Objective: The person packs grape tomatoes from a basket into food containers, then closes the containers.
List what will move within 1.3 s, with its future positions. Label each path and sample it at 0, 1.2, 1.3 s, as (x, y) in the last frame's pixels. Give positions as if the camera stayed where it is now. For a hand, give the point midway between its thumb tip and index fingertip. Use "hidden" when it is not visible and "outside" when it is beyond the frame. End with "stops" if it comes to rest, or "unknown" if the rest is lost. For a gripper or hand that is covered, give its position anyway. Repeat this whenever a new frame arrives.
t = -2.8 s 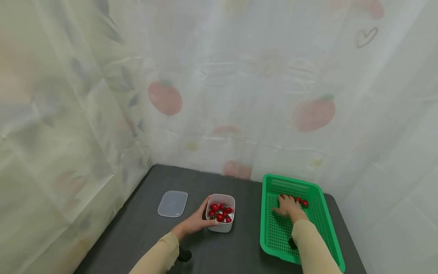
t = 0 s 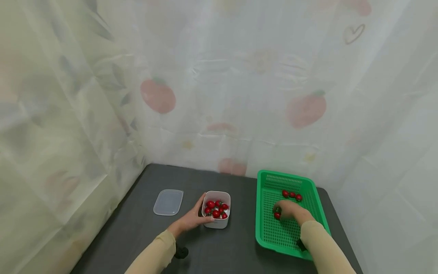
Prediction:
red grape tomato: (277, 215) (278, 207) (277, 203)
right hand: (274, 217) (273, 209) (272, 206)

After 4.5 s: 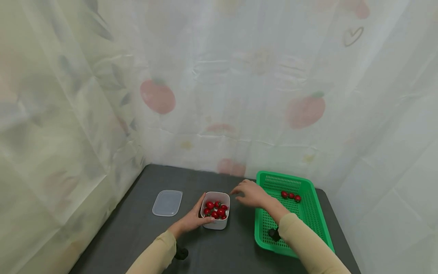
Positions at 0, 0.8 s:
right hand: (229, 198) (268, 188)

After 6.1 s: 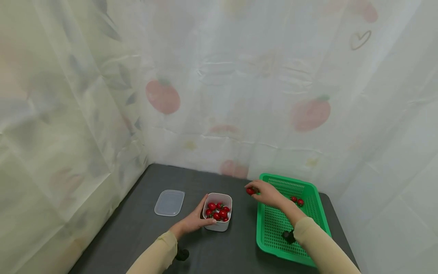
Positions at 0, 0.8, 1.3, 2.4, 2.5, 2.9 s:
red grape tomato: (250, 191) (232, 195) (224, 198) (221, 210) (221, 210) hidden
right hand: (244, 193) (226, 197) (218, 200) (214, 212) (215, 211) (222, 204)

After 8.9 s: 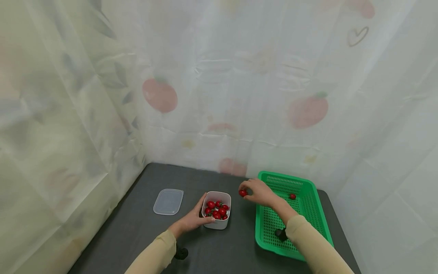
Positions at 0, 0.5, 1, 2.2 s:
red grape tomato: hidden (228, 195) (224, 197) (225, 203)

